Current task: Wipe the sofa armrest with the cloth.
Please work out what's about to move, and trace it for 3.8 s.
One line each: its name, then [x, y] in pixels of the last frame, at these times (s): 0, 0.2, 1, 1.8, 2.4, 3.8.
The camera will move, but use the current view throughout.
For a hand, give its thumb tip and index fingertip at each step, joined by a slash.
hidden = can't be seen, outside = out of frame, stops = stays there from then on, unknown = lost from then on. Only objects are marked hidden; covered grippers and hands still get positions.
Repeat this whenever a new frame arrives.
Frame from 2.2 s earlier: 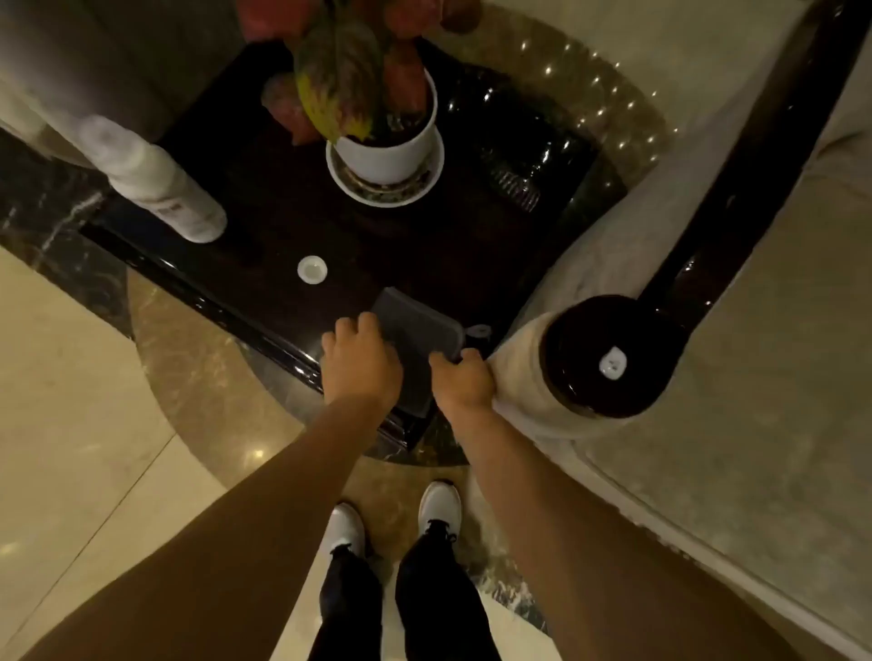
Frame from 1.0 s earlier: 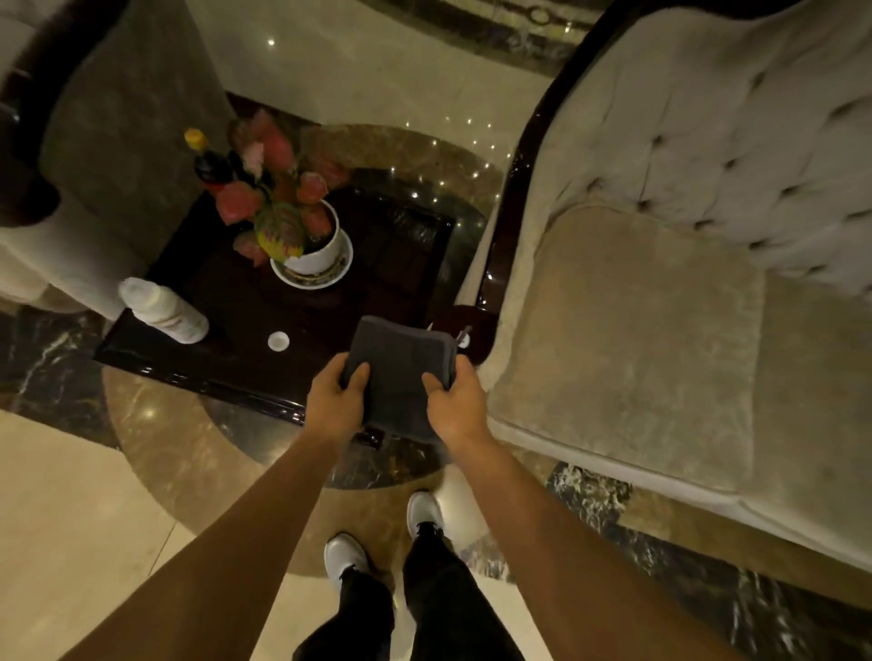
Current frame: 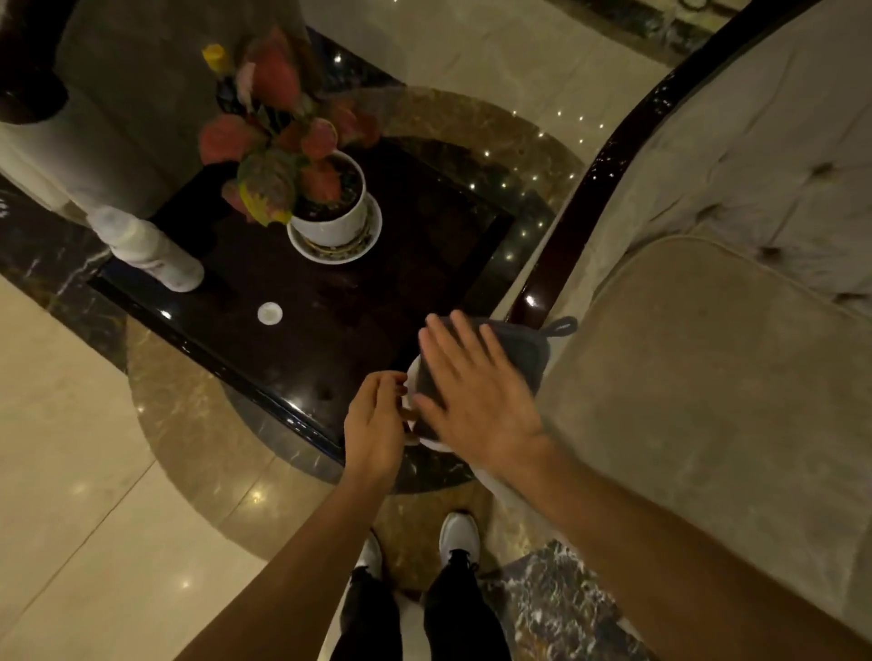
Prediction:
dark gray folded cloth: [490, 368] [528, 331] [521, 329] [517, 340] [557, 266] [701, 82]
left hand: [387, 378]/[411, 378] [401, 360]/[417, 358] [435, 319]/[446, 349] [420, 318]/[442, 322] [455, 306]/[448, 301] [588, 285]/[589, 200]
right hand: [422, 385]/[436, 328] [481, 333]/[502, 284] [505, 339]/[490, 301] [479, 363]/[477, 306] [519, 280]/[550, 229] [633, 88]/[665, 51]

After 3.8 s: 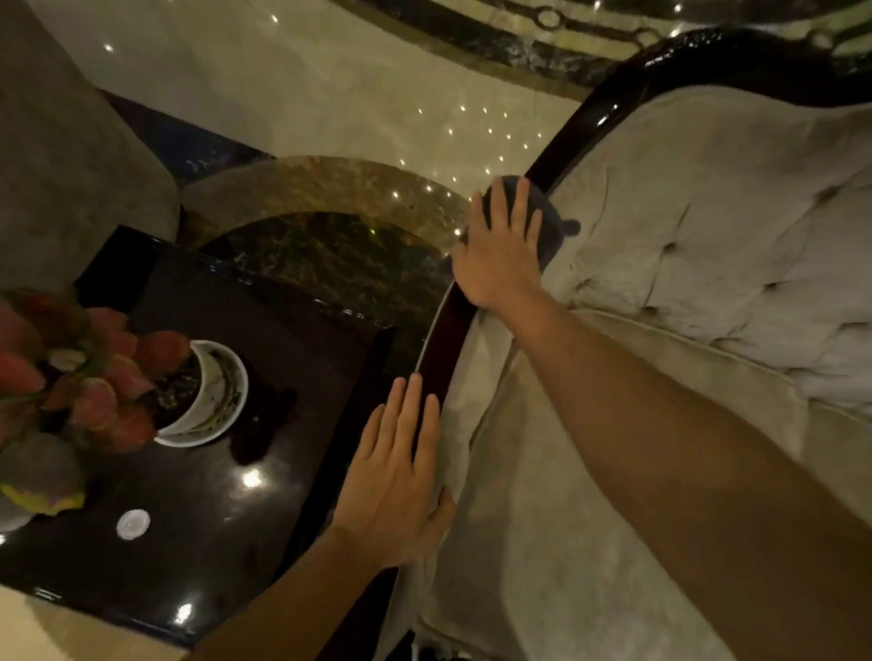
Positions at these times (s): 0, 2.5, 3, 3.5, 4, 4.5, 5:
dark gray folded cloth: [522, 225] hidden outside outside outside outside outside
left hand: [449, 483]/[428, 395] [837, 38]/[804, 39] outside outside outside outside outside

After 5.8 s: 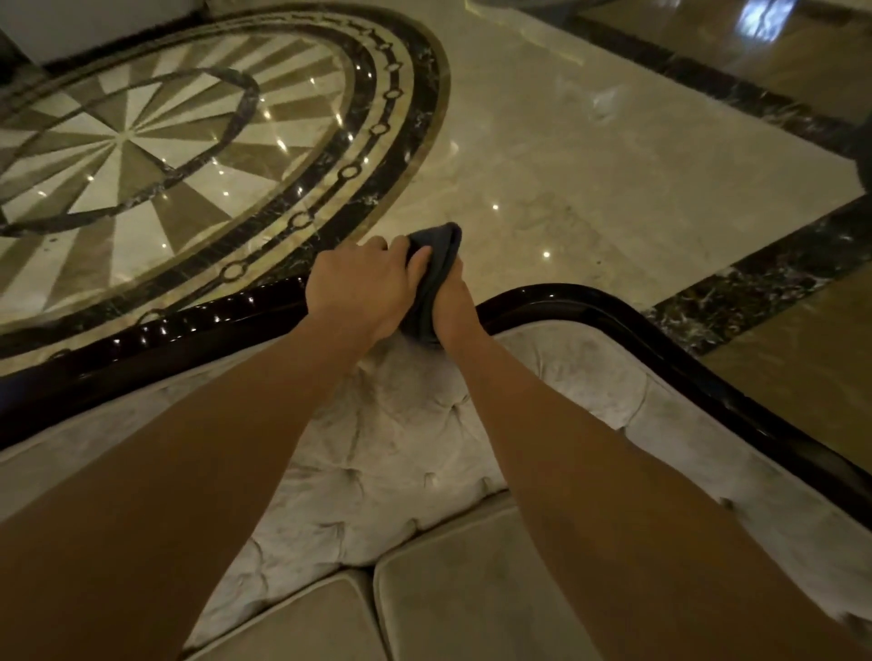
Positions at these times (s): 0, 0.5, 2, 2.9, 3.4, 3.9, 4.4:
dark gray folded cloth: [433, 275] [505, 307] [684, 375] outside outside outside outside
left hand: [426, 251]/[399, 247] [463, 343]/[429, 354] [578, 336]/[572, 280] outside/[862, 462] outside outside outside
right hand: [429, 262]/[413, 276] [493, 295]/[507, 278] [676, 362]/[688, 341] outside outside outside outside

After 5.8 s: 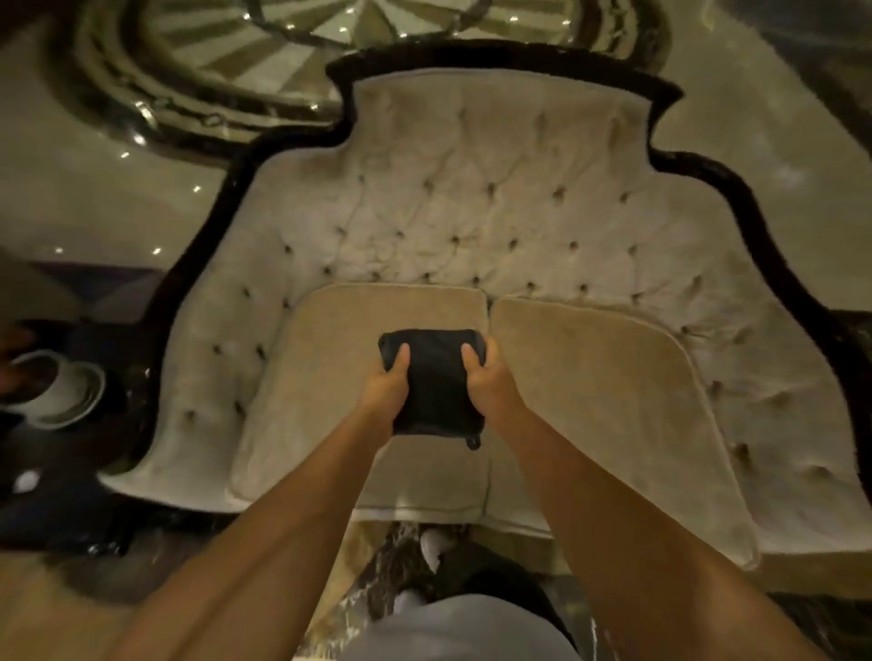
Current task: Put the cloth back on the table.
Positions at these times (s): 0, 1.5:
dark gray folded cloth: [435, 382] [70, 483]
left hand: [407, 341]/[403, 358] [14, 508]/[36, 503]
right hand: [464, 346]/[469, 344] [58, 450]/[70, 458]

